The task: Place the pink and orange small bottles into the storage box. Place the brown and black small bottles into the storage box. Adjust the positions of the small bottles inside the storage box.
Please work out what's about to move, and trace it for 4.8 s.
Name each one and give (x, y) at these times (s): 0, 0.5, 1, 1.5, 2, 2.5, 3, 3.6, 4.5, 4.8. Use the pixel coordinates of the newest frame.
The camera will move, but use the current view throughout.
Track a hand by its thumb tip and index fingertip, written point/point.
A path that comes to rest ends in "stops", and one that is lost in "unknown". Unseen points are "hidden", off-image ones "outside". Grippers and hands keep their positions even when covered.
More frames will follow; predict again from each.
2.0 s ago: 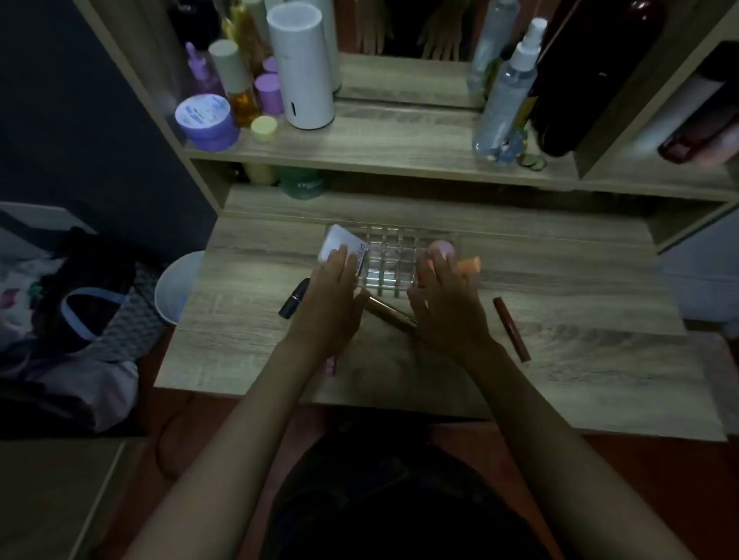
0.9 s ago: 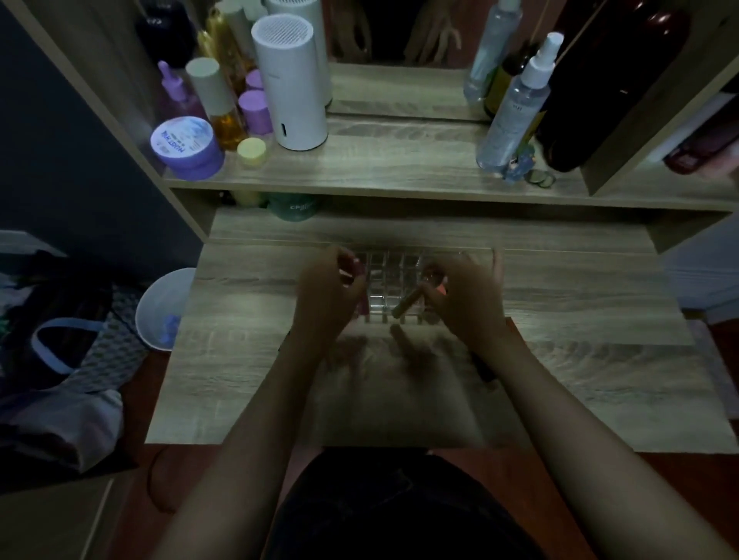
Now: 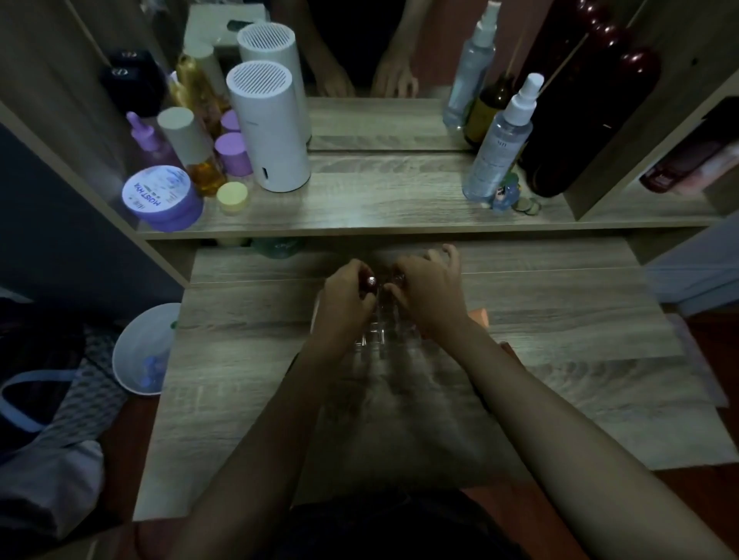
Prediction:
slim reddish-brown bottle: (510, 352) (510, 352) (526, 362) (451, 268) (421, 278) stops
rounded black lipstick: hidden hidden (297, 373) (291, 383) (296, 383) (340, 323) (363, 307) (366, 310) stops
square black lipstick: (485, 390) (485, 390) (485, 390) (485, 390) (485, 390) (485, 390) (486, 387) (396, 301) (389, 309) (394, 307)
left hand: (370, 293)/(372, 279) (357, 297)/(350, 273) (296, 371)/(271, 347) (285, 405)/(280, 382) (300, 406)/(294, 389) (337, 336)/(340, 316) (377, 317)/(368, 298) (372, 323)/(369, 305) (376, 309)/(371, 278) (387, 284)/(389, 254)
right hand: (391, 280)/(396, 270) (507, 272)/(509, 252) (524, 373)/(521, 349) (459, 259)/(467, 240) (415, 281)/(424, 267) (495, 308)/(504, 287) (487, 401)/(485, 370) (406, 304)/(396, 294) (397, 316)/(386, 306) (407, 294)/(401, 284)

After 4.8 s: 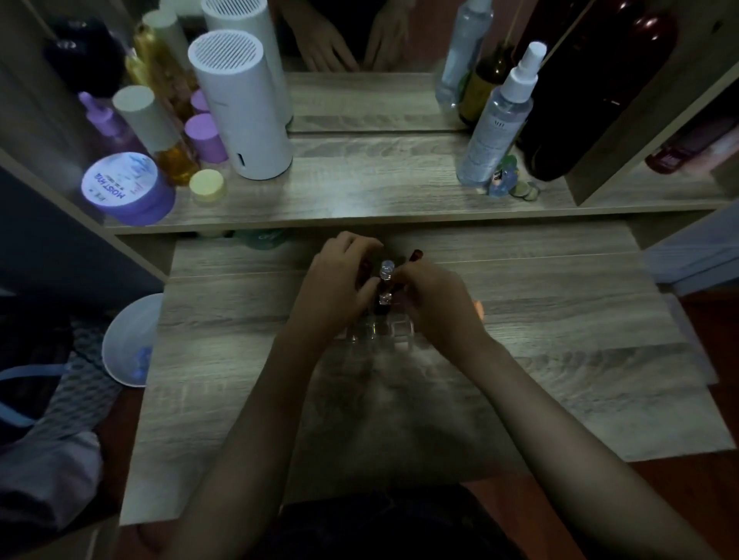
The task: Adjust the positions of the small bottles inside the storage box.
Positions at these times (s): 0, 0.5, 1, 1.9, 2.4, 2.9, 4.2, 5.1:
slim reddish-brown bottle: (412, 261) (408, 270) (401, 272) hidden hidden (400, 276) stops
left hand: (376, 278)/(378, 245) (387, 271)/(388, 255) (387, 269)/(385, 254) (363, 280)/(363, 264) (365, 280)/(364, 261) (339, 323)/(336, 310) (369, 304)/(357, 285) (362, 283)/(362, 260)
right hand: (398, 288)/(391, 277) (415, 264)/(412, 247) (405, 264)/(399, 255) (385, 261)/(378, 248) (384, 271)/(381, 250) (401, 317)/(404, 303) (397, 299)/(409, 287) (402, 276)/(404, 262)

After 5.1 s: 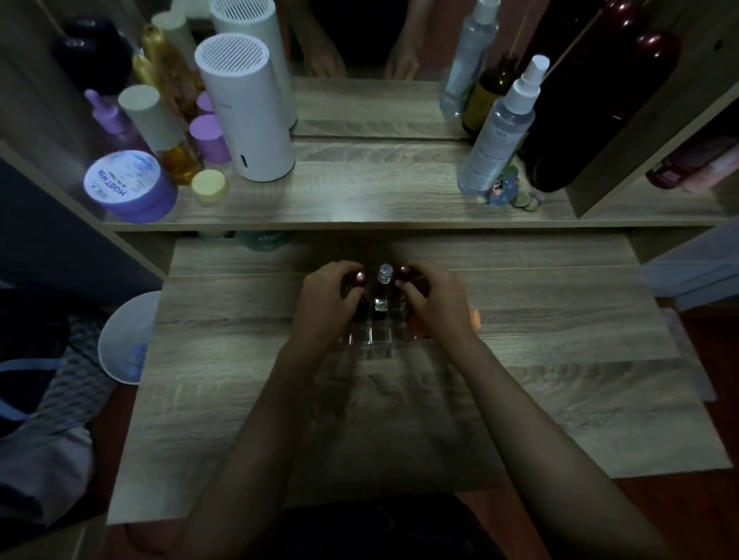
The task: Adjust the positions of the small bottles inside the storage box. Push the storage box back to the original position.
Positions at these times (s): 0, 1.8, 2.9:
left hand: (360, 287)/(361, 264) (271, 319)/(303, 322) unknown
right hand: (401, 282)/(403, 268) (527, 305)/(463, 316) unknown

